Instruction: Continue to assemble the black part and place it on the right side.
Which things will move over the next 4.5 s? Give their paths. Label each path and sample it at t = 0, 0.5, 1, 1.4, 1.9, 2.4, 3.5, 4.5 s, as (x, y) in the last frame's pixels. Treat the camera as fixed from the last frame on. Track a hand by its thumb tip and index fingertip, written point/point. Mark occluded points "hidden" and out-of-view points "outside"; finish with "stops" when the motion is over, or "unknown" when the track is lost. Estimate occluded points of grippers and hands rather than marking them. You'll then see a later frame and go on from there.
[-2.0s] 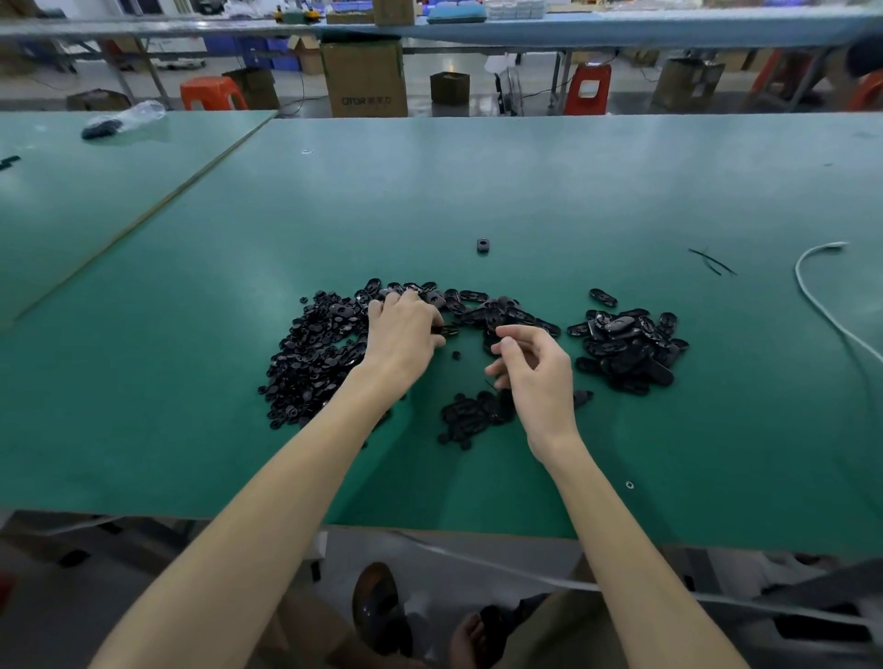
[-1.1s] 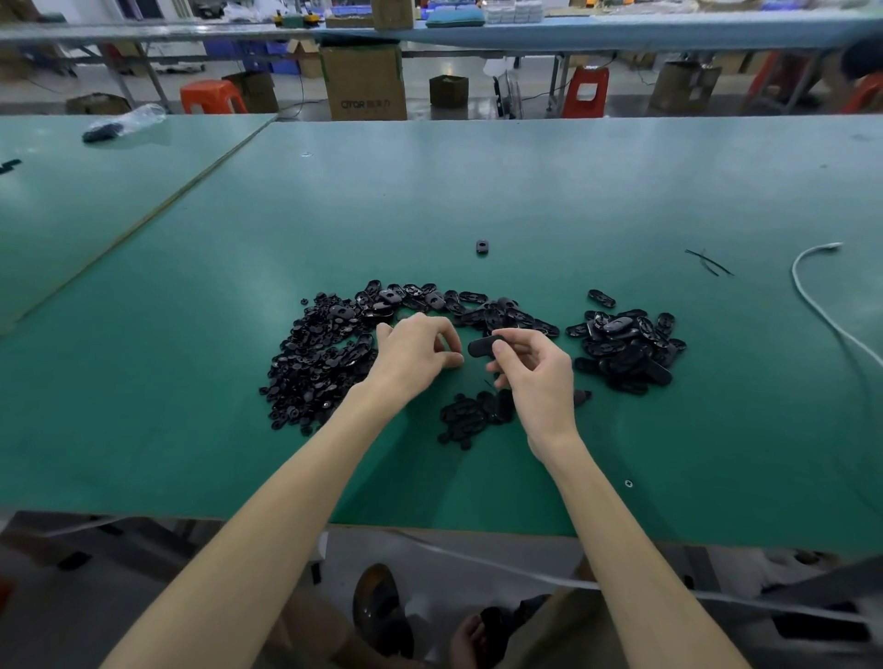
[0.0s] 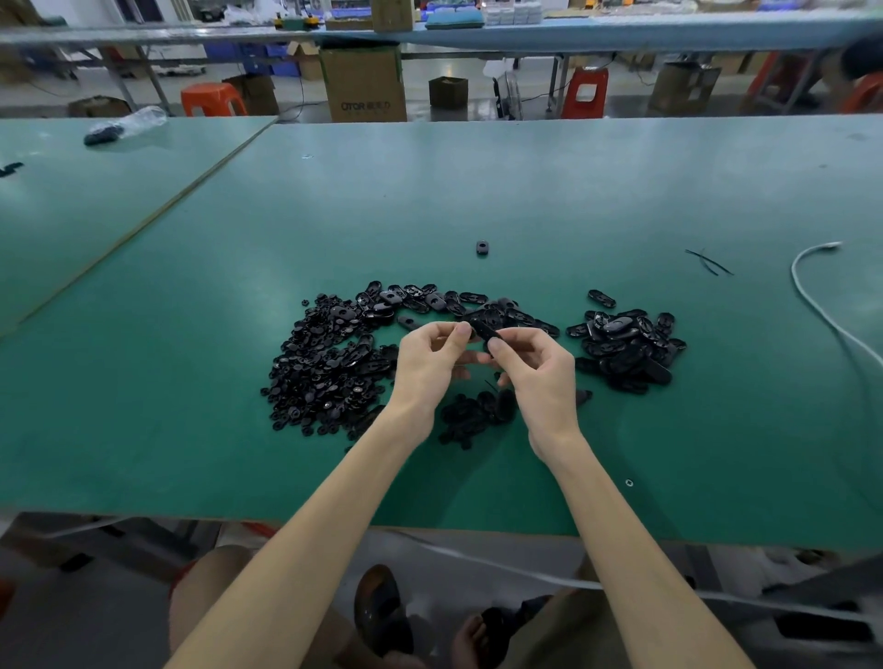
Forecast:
left hand: (466, 326)/(471, 334) (453, 326)/(460, 333) (466, 343)/(466, 334) (463, 342)/(461, 331) (457, 345)/(463, 331) (460, 342)/(473, 332) (471, 338)/(476, 345) (465, 331)/(472, 347)
right hand: (492, 342)/(496, 338) (487, 346)/(493, 343) (484, 349)/(493, 348) (480, 354)/(486, 354) (474, 360)/(480, 359) (475, 360)/(480, 361) (494, 334)/(492, 327) (485, 342)/(482, 333)

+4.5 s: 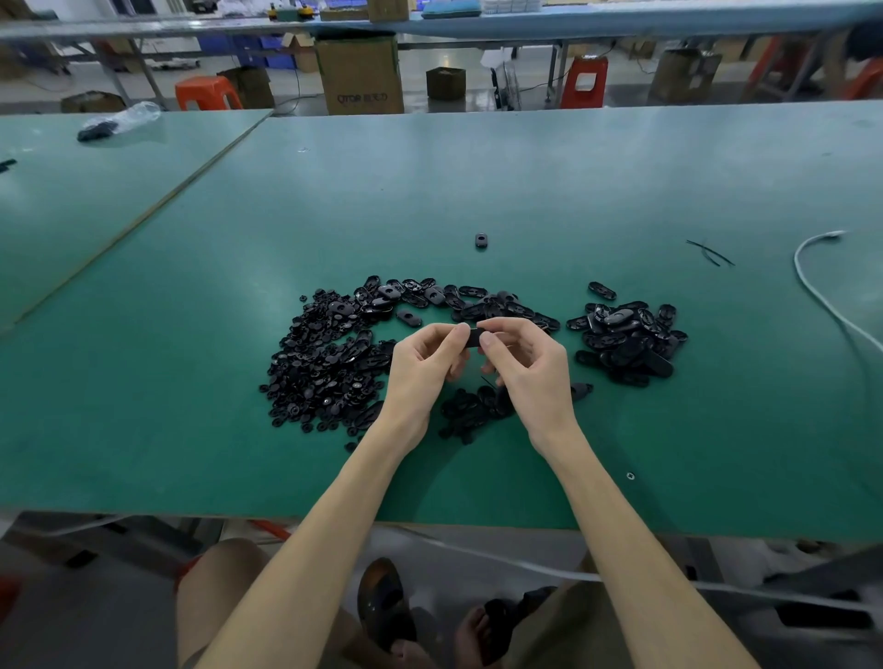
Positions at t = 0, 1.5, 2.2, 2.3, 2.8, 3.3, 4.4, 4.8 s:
left hand: (464, 326)/(472, 341) (470, 345)/(483, 322) (473, 353)/(483, 329) (473, 353)/(483, 331) (474, 352)/(482, 331) (473, 352)/(480, 332) (600, 308)/(613, 274) (474, 327)/(501, 304)
right hand: (485, 337)/(481, 328) (482, 335)/(486, 334) (481, 341)/(489, 345) (481, 343)/(487, 346) (483, 343)/(489, 347) (487, 339)/(493, 344) (501, 357)/(501, 357) (496, 343)/(488, 336)

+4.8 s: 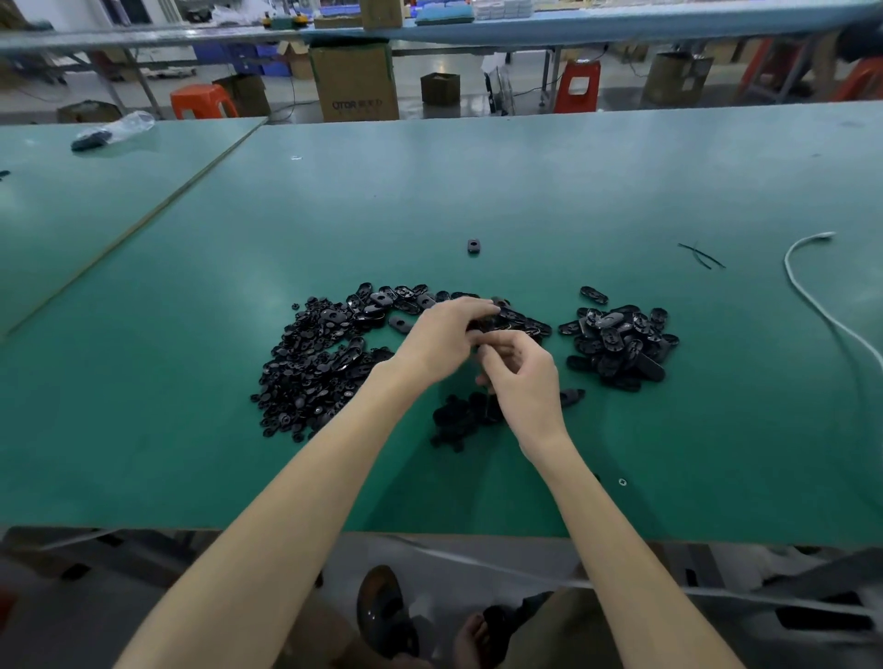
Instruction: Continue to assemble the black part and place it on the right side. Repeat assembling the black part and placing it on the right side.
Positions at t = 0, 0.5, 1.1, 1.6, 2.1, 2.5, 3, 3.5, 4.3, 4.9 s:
black oval plastic shell: (481, 324) (467, 331) (467, 337) (470, 337) (467, 338) stops
left hand: (465, 334)/(492, 310) (474, 338)/(479, 331) (459, 329)/(464, 335) (389, 389)/(387, 384) (386, 370)/(385, 371) (391, 373)/(385, 371) (403, 370)/(406, 369) (424, 339)/(429, 348) (447, 342)/(453, 340) (460, 349)/(451, 333)

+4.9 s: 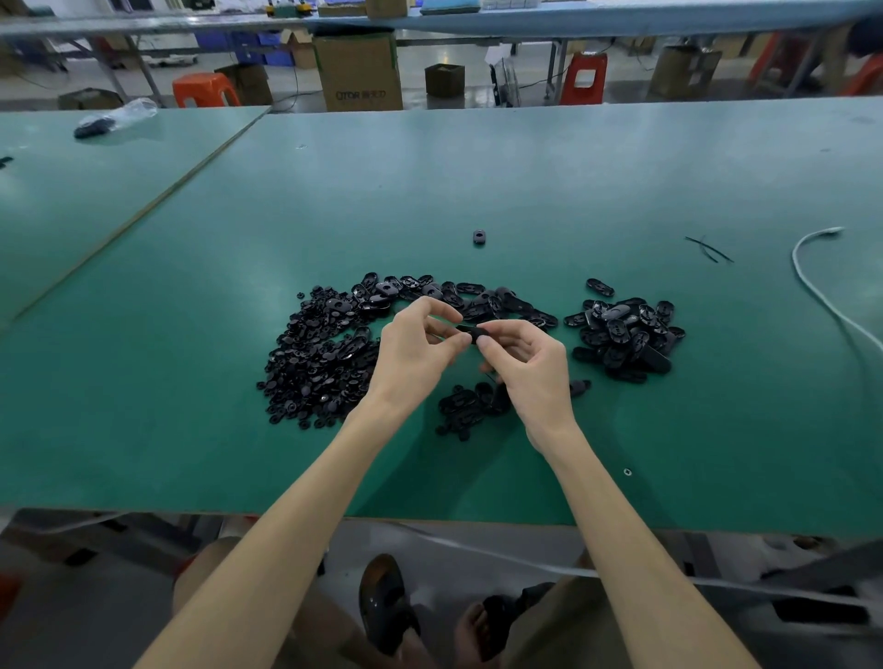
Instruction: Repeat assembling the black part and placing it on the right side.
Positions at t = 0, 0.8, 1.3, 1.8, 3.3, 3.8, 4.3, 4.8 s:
left hand: (466, 338)/(457, 322) (458, 333)/(453, 319) (465, 329)/(463, 306) (474, 349)/(474, 327) (474, 340)/(473, 329) (473, 342)/(472, 332) (462, 348)/(469, 336) (467, 349)/(467, 337)
right hand: (480, 339)/(481, 329) (470, 342)/(473, 333) (482, 327)/(480, 333) (497, 322)/(488, 337) (488, 326)/(486, 337) stops

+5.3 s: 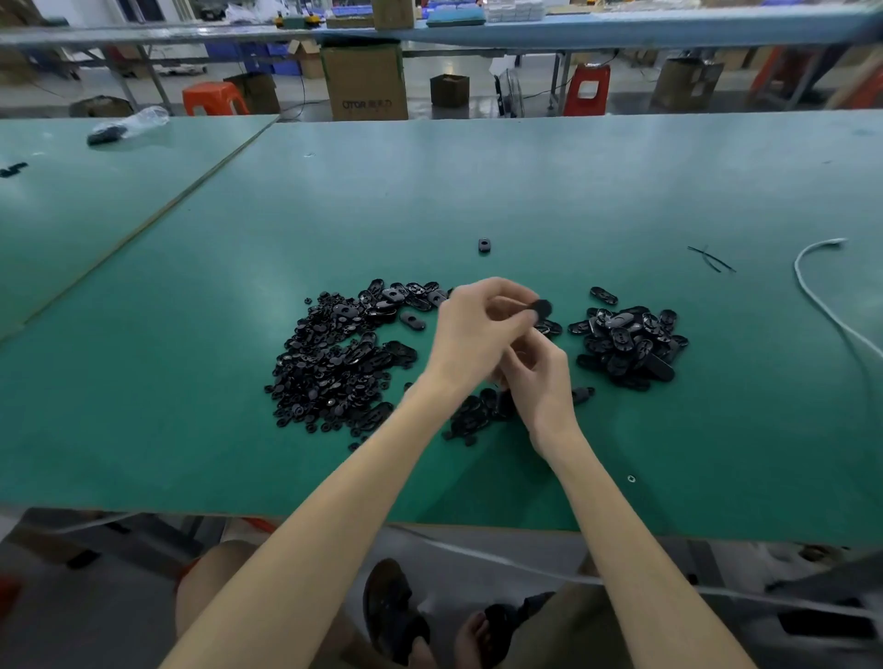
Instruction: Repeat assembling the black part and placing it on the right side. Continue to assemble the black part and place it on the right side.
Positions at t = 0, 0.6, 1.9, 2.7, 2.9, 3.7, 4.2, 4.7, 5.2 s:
black oval plastic shell: (535, 312) (712, 347) stops
black oval plastic shell: hidden hidden (489, 338) (483, 341) (477, 342) (471, 350) (467, 356) stops
left hand: (529, 319)/(531, 305) (482, 311)/(509, 297) (437, 347)/(443, 348) (447, 358)/(433, 355) (462, 341)/(445, 351) (454, 339)/(463, 342) (460, 350)/(467, 347) stops
right hand: (497, 343)/(490, 347) (492, 346)/(487, 344) (502, 343)/(502, 333) (496, 344)/(498, 334) (494, 342)/(494, 336) (488, 345)/(484, 336) (484, 348)/(480, 338) stops

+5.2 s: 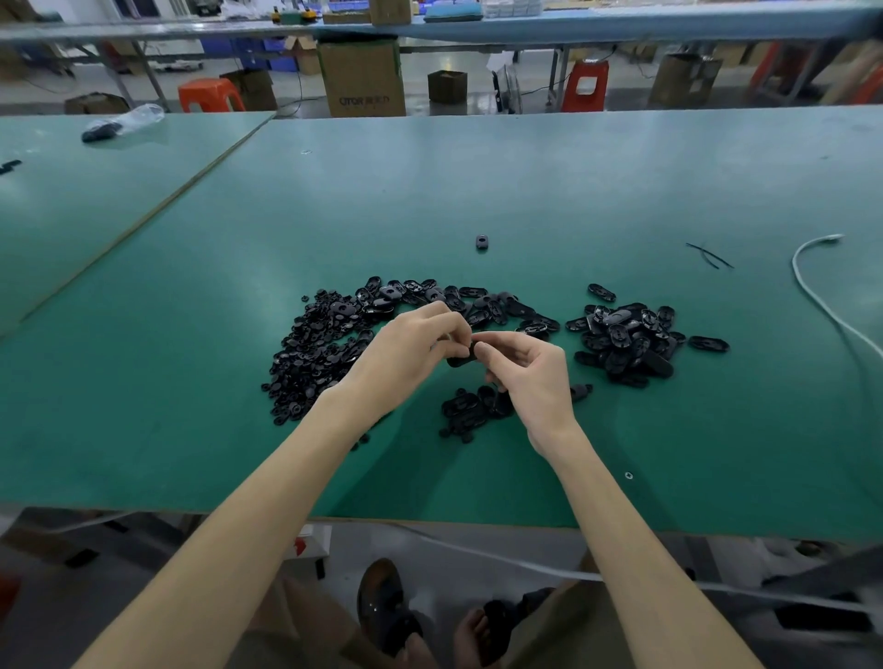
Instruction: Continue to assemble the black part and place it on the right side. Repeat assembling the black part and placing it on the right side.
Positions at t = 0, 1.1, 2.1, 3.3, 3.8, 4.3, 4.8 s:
black oval plastic shell: (462, 356) (473, 350) (468, 355) (586, 292) hidden hidden hidden
black oval plastic shell: hidden hidden hidden hidden hidden (489, 345) (471, 336)
left hand: (462, 346)/(462, 348) (467, 352)/(466, 344) (462, 360)/(464, 350) (569, 300)/(571, 287) (457, 305)/(484, 291) (479, 346)/(494, 336) (471, 341)/(474, 333)
right hand: (479, 348)/(474, 338) (483, 345)/(481, 336) (475, 354)/(475, 345) (502, 353)/(491, 349) (496, 347)/(488, 334) (507, 338)/(510, 326) (507, 338)/(507, 325)

